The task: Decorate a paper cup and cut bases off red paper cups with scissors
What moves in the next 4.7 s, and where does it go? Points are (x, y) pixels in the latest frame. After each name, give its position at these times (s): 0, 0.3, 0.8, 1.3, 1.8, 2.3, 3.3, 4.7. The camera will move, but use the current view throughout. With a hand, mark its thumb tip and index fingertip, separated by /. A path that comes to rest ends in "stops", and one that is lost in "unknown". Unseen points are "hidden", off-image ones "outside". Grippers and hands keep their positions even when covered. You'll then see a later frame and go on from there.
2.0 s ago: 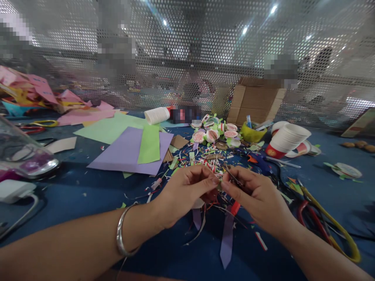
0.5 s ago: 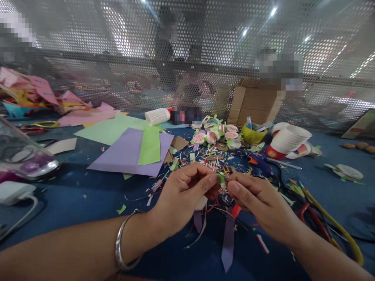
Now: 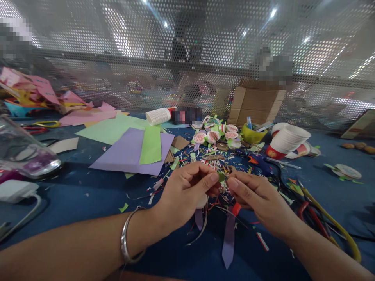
small green paper cutouts: (222, 178) (222, 178) (221, 179) (225, 185) (220, 183) (227, 181) (213, 170) (225, 190)
dark-handled scissors: (231, 170) (231, 170) (232, 172) (241, 180) (241, 184) (244, 183) (235, 188) (246, 182)
left hand: (221, 175)/(218, 183) (221, 175)/(219, 184) (221, 176)/(217, 183) (227, 184)/(223, 189) (227, 190)/(216, 187) (226, 184)/(223, 185) (207, 171)/(210, 172) (229, 199)/(218, 186)
right hand: (228, 178)/(236, 198) (227, 179)/(233, 197) (233, 175)/(238, 191) (225, 186)/(228, 190) (223, 187)/(226, 191) (227, 187)/(229, 189) (237, 184)/(231, 205) (229, 193)/(234, 193)

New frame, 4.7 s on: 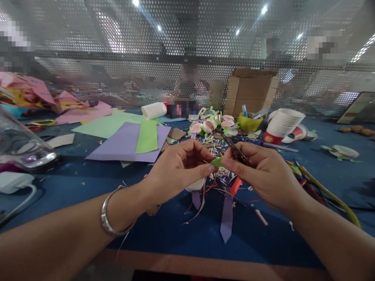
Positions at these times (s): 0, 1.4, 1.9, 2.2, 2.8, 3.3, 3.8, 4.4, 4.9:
small green paper cutouts: (217, 162) (202, 145) (204, 147) (203, 143) (215, 155) (216, 155) (217, 157) stops
dark-handled scissors: (237, 152) (225, 159) (224, 159) (224, 155) (230, 162) (231, 162) (230, 162) (229, 162) (228, 156)
left hand: (220, 169)/(211, 160) (199, 147)/(204, 149) (200, 149)/(205, 148) (200, 147)/(204, 147) (214, 155)/(212, 158) (214, 156)/(213, 156) (214, 157)/(213, 157) (218, 157)/(211, 159) (217, 156)/(212, 161)
right hand: (221, 164)/(226, 165) (226, 152)/(221, 175) (225, 152)/(222, 177) (226, 151)/(223, 174) (214, 165)/(218, 172) (215, 165)/(217, 174) (216, 165)/(223, 178) (218, 165)/(225, 182) (227, 152)/(237, 172)

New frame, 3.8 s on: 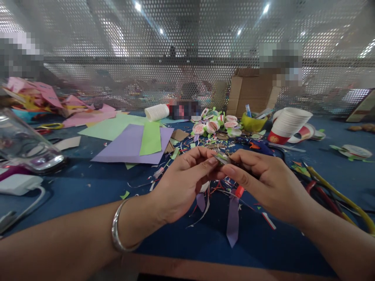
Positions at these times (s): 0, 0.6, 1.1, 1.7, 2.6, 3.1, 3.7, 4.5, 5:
small green paper cutouts: (222, 158) (222, 161) (221, 160) (227, 167) (226, 213) (220, 214) stops
dark-handled scissors: (237, 164) (235, 163) (234, 157) (239, 152) (253, 159) (266, 175) (285, 200) (284, 202) (294, 213)
left hand: (219, 158)/(218, 159) (224, 159)/(217, 161) (222, 158)/(217, 162) (229, 164)/(225, 168) (225, 210)/(228, 215) (221, 205)/(226, 208) (219, 204)/(221, 206) (209, 168)/(216, 170) (196, 168)/(191, 167)
right hand: (221, 166)/(229, 180) (223, 167)/(231, 183) (232, 153)/(243, 173) (228, 158)/(237, 171) (241, 160)/(252, 166) unknown

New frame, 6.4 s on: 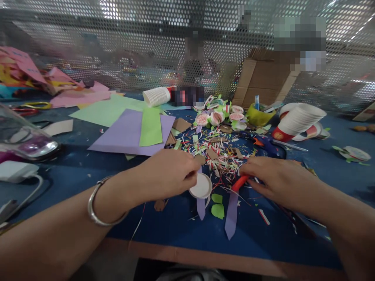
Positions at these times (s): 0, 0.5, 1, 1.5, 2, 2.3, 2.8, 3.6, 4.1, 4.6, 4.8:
red marker pen: (241, 182) (257, 163) (244, 173) (249, 174) (245, 173) (239, 175) (235, 176) (223, 175) (225, 175) (227, 177) (228, 179)
small brown cardboard disc: (160, 205) (160, 205) (178, 195) (198, 184) stops
left hand: (195, 172)/(188, 179) (190, 187)/(196, 168) (160, 206)/(164, 203) (192, 181)/(194, 182) (197, 175)/(201, 178) (177, 199)/(195, 196) (170, 210)/(195, 193) (167, 202)/(195, 191) (172, 204)/(196, 190) (172, 200)/(197, 191) (171, 200)/(197, 192)
right hand: (251, 178)/(244, 178) (245, 168)/(248, 167) (233, 173)/(231, 170) (236, 172)/(235, 173) (233, 173)/(233, 172) (230, 176)/(228, 175) (227, 178)/(225, 176) (215, 180)/(212, 177) (216, 179)/(214, 177) (220, 181)/(218, 180) (221, 182)/(219, 183)

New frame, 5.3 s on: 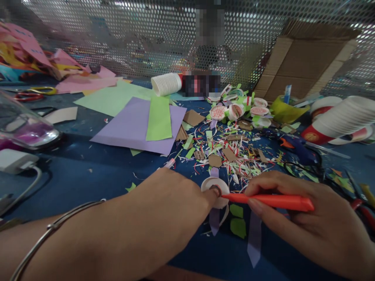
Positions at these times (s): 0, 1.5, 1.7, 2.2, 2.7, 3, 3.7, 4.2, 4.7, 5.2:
red marker pen: (270, 201) (251, 188) (249, 186) (285, 204) (253, 217) (248, 217) (256, 228) (269, 224) (284, 217) (286, 215)
left hand: (183, 209)/(212, 200) (182, 211)/(206, 202) (182, 210)/(204, 204) (209, 187)/(216, 201) (217, 180)/(215, 199) (218, 182)/(214, 198) (216, 186)/(214, 199) (214, 189)/(213, 202) (215, 191)/(219, 204) (215, 199)/(220, 193)
right hand: (252, 201)/(248, 201) (236, 189)/(232, 188) (235, 188)/(232, 189) (258, 195)/(258, 197) (239, 210)/(232, 211) (236, 210)/(229, 210) (241, 215)/(232, 217) (253, 215)/(245, 216) (262, 207)/(259, 209) (263, 204)/(262, 208)

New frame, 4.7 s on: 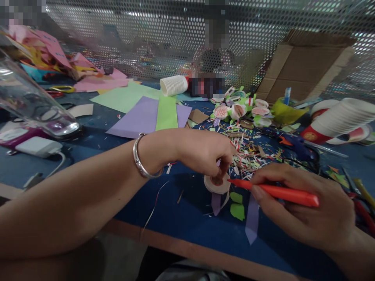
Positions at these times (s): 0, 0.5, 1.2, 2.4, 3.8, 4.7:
red marker pen: (275, 192) (277, 190) (265, 184) (259, 179) (251, 176) (246, 177)
left hand: (217, 174)/(220, 186) (217, 183)/(222, 178) (219, 180)/(218, 178) (215, 200)/(218, 172) (213, 201)/(217, 174) (215, 204)/(217, 175)
right hand: (257, 186)/(255, 187) (258, 184)/(257, 186) (250, 181)/(247, 182) (243, 174)/(243, 177) (237, 170)/(235, 171) (233, 175)/(230, 174)

